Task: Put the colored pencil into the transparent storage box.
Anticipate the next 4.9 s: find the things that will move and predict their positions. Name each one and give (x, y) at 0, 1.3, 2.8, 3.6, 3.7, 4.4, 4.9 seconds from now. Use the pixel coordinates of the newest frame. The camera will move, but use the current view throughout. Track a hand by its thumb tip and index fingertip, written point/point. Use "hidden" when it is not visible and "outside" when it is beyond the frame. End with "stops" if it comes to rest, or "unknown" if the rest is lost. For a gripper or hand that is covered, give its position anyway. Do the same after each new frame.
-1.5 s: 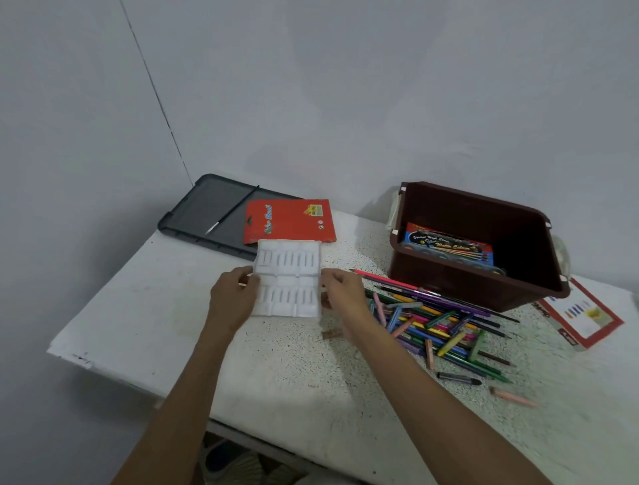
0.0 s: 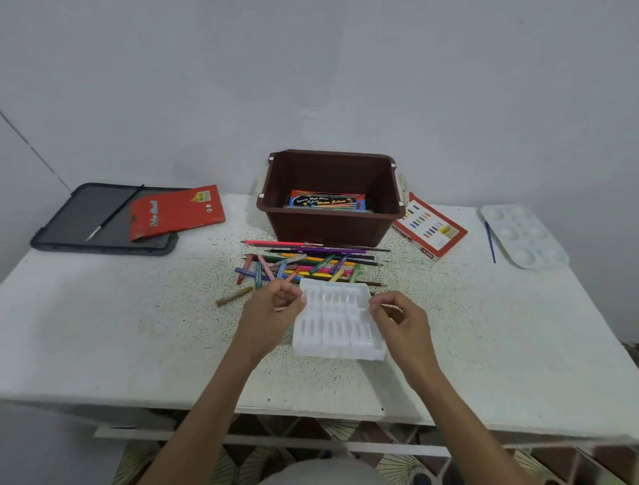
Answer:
white plastic crayon tray: (337, 319) (329, 338) stops
peach crayon: hidden hidden (358, 306) (345, 300) stops
light green crayon: (354, 273) (354, 273) (354, 273) (354, 273) (354, 273) (351, 272) (351, 301)
left hand: (305, 300)/(302, 297) (309, 330)/(302, 304) stops
right hand: (373, 307)/(370, 307) (362, 318)/(357, 316) (361, 312)/(363, 293) (354, 304)/(364, 302) (359, 291)/(364, 288) (354, 278)/(350, 278) (352, 305)/(353, 280)

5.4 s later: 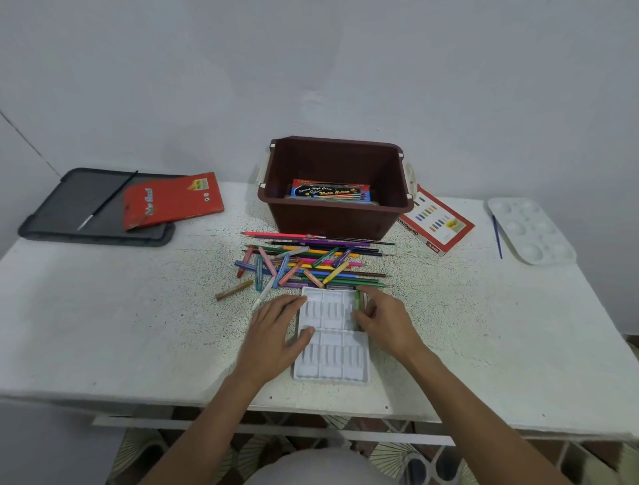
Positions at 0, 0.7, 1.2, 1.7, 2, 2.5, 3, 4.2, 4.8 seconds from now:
yellow crayon: (335, 272) (335, 272) (335, 272) (334, 275) (342, 267) (349, 308) stops
dark violet crayon: (341, 258) (341, 258) (341, 258) (341, 258) (341, 258) (341, 258) (341, 258) (358, 252) (343, 302)
right hand: (354, 310)/(356, 284) (352, 316)/(354, 316) (354, 292)/(349, 286) (336, 274)/(331, 268) (344, 271)/(343, 265) (350, 302)/(349, 287) (345, 307)/(361, 283) (353, 256)/(353, 251) (342, 297)/(342, 275)

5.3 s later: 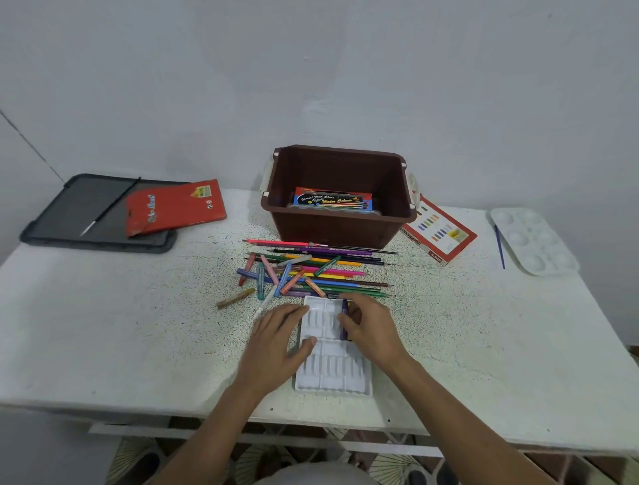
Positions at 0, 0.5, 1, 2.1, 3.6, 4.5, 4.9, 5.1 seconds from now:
light orange crayon: (316, 287) (316, 287) (316, 287) (315, 281) (336, 321) stops
left hand: (313, 337)/(307, 307) (313, 337)/(307, 307) (314, 337)/(307, 307) (313, 336)/(307, 307) (313, 337)/(307, 307) (331, 259)/(333, 252) (329, 263)/(333, 247) (329, 276)/(334, 250)
right hand: (339, 313)/(339, 295) (337, 316)/(347, 292) (340, 313)/(354, 288) (316, 276)/(312, 265) (346, 317)/(350, 297) (348, 340)/(353, 307) stops

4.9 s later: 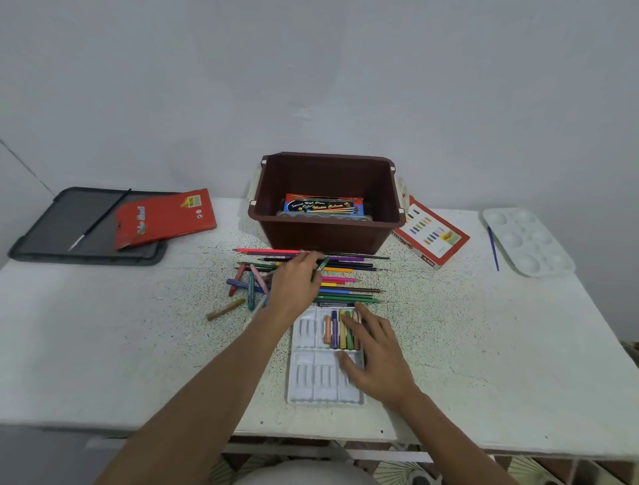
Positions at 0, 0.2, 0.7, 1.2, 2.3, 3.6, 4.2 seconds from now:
dark green crayon: (321, 266) (319, 279) (318, 327) stops
red-orange crayon: (281, 291) (281, 291) (281, 291) (281, 291) (286, 284) (310, 327) (311, 331)
left hand: (318, 270)/(322, 254) (318, 285)/(322, 258) (321, 325)/(319, 297) (321, 330)/(317, 322) (280, 292)/(285, 280) (313, 325)/(315, 308) (314, 335)/(308, 320)

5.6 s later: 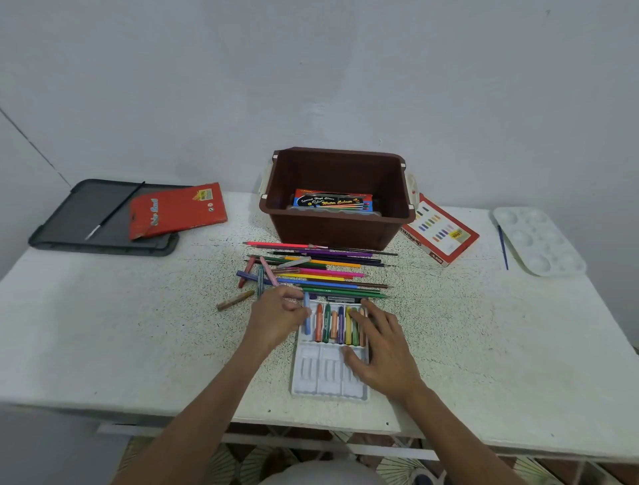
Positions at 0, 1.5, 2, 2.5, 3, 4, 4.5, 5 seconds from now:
black crayon: (342, 299) (342, 299) (342, 299) (341, 296) (340, 295) (304, 316) stops
left hand: (310, 309)/(303, 295) (321, 297)/(322, 295) (341, 293)/(339, 288) (325, 292)/(346, 283) (334, 292)/(338, 286) (304, 318)/(300, 312) (306, 320)/(307, 323) (307, 318)/(304, 324)

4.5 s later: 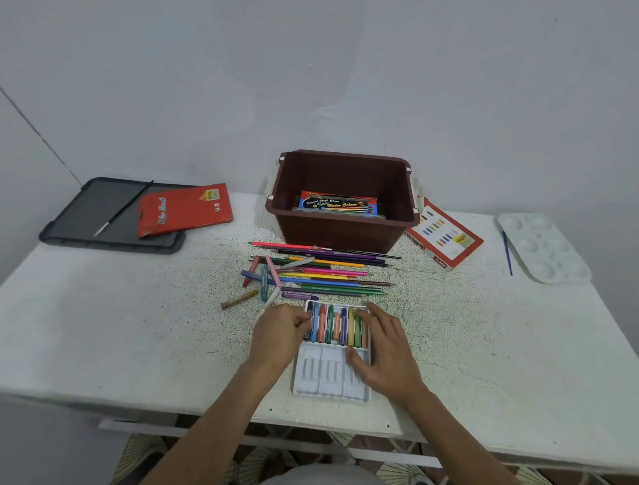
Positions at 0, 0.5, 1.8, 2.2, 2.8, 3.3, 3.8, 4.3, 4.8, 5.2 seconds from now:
white crayon: (272, 297) (272, 297) (274, 298) (299, 317) (299, 361) (299, 375) stops
purple crayon: (300, 296) (300, 296) (300, 296) (300, 296) (300, 296) (300, 296) (300, 295) (302, 294) (303, 295) (312, 353)
left hand: (309, 321)/(310, 323) (310, 319)/(307, 324) (274, 297)/(270, 284) (304, 308)/(297, 290) (309, 349)/(309, 330) (308, 355)/(303, 317) (287, 305)/(294, 290) (288, 302)/(293, 292) (303, 304)/(303, 287) (314, 351)/(321, 323)

